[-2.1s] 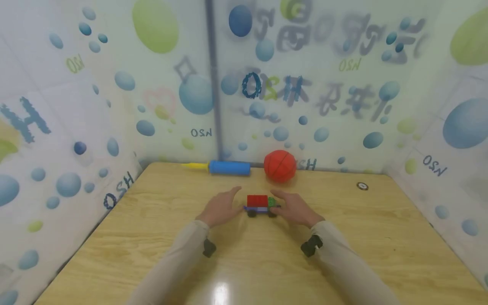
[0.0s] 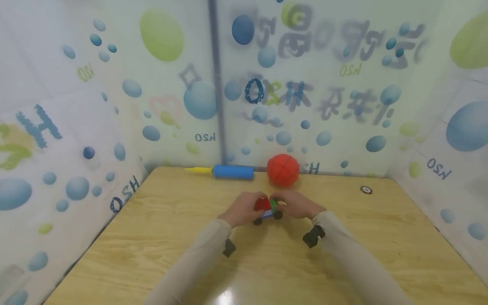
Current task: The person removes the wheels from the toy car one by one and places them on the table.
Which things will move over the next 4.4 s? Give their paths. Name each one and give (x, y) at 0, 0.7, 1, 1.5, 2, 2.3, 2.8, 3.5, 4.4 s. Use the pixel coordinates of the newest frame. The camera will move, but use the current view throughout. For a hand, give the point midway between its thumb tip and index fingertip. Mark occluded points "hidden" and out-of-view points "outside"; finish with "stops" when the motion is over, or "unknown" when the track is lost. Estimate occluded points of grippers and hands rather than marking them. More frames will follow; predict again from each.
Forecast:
small black toy wheel: (278, 215) (277, 207) (276, 200) (276, 193) (276, 193) (273, 191) (274, 192) (277, 196) (276, 199)
small black toy wheel: (258, 221) (259, 221) (262, 218) (265, 215) (267, 215) (273, 216) (274, 220) (268, 221) (267, 221)
left hand: (261, 206) (262, 202) (263, 198) (263, 193) (264, 194) (266, 193) stops
right hand: (268, 206) (267, 199) (272, 191) (274, 188) (271, 191) (270, 191) (268, 193) (268, 199) (265, 203)

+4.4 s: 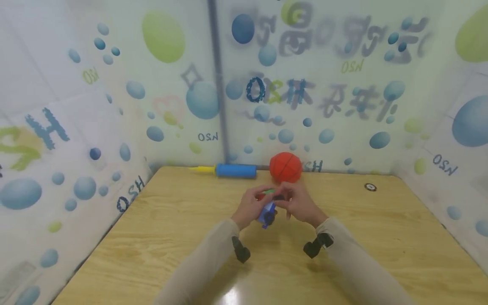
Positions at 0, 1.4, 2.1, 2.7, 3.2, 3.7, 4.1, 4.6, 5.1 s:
toy block car: (267, 208) (257, 201) stops
small black toy wheel: (278, 197) (283, 193) (293, 192) (295, 194) (295, 195) (298, 195) stops
small black toy wheel: (269, 219) (260, 213) (259, 212) (258, 213) (257, 214) (257, 214) (260, 214) stops
left hand: (271, 191) (257, 186) (256, 185) (256, 181) (254, 183) (255, 183) stops
right hand: (267, 201) (279, 193) (288, 192) (290, 193) (291, 194) (293, 194) (294, 196) stops

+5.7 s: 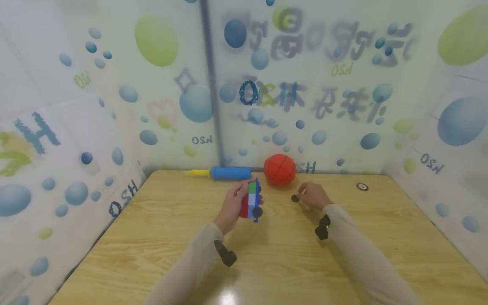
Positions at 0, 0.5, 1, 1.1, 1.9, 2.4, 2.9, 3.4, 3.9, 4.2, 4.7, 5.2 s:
small black toy wheel: (257, 212) (256, 210) (257, 209) (258, 209) (263, 207) (262, 208) (263, 209) (263, 209) (273, 202) (274, 201) (282, 199) (292, 201)
right hand: (294, 194) (291, 198) (281, 198) (281, 198) (260, 206) (255, 211) (254, 214) (254, 214) (264, 206) (268, 201) (278, 199) (289, 201)

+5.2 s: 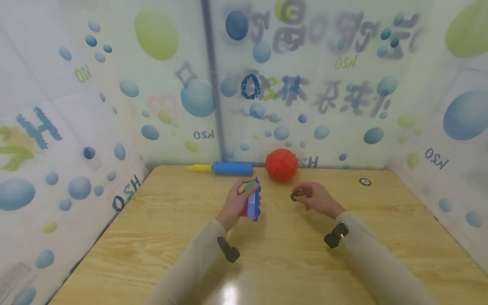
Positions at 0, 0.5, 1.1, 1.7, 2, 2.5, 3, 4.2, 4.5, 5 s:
small black toy wheel: (294, 197) (305, 196) stops
right hand: (291, 196) (302, 196) (302, 193) (303, 193) (303, 193) (304, 189) (295, 194) (271, 206) (265, 210) (262, 211)

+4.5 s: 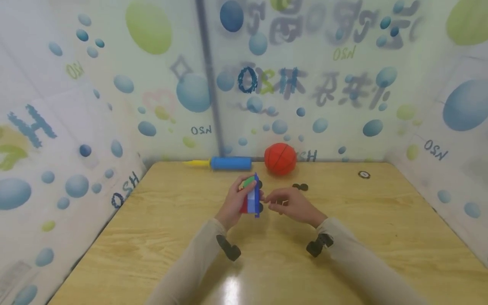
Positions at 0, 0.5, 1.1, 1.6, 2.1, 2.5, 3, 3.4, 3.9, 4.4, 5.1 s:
toy block car: (252, 197) (250, 195) (255, 190) (257, 189) (261, 189) (262, 191) (263, 200) (262, 204) (261, 204) (256, 199) (257, 200)
small black toy wheel: (261, 208) (260, 206) hidden hidden hidden hidden (269, 212) (270, 212) (271, 209) (268, 195) (269, 191)
left hand: (251, 178) (248, 178) (246, 175) (246, 176) (251, 176) (252, 180) (257, 193) (262, 196) (262, 197) (256, 187) (259, 189)
right hand: (263, 205) (260, 207) (259, 201) (257, 198) (256, 196) (261, 191) (267, 194) (268, 193) (268, 194) (269, 187) (262, 191)

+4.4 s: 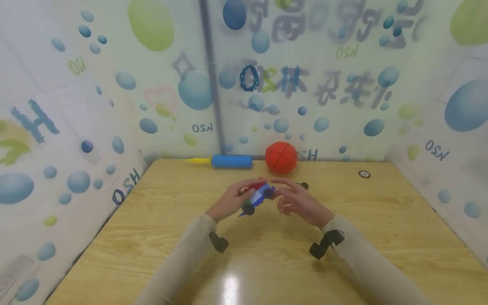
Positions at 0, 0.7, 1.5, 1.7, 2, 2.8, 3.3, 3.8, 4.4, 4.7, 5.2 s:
small black toy wheel: (268, 193) (270, 189) (270, 191) (270, 190) (269, 191) (271, 193) (270, 195) (272, 196) (275, 193) (276, 195) (280, 196)
right hand: (269, 186) (263, 189) (263, 192) (262, 191) (261, 193) (263, 196) (263, 196) (264, 199) (269, 192) (270, 192) (275, 194)

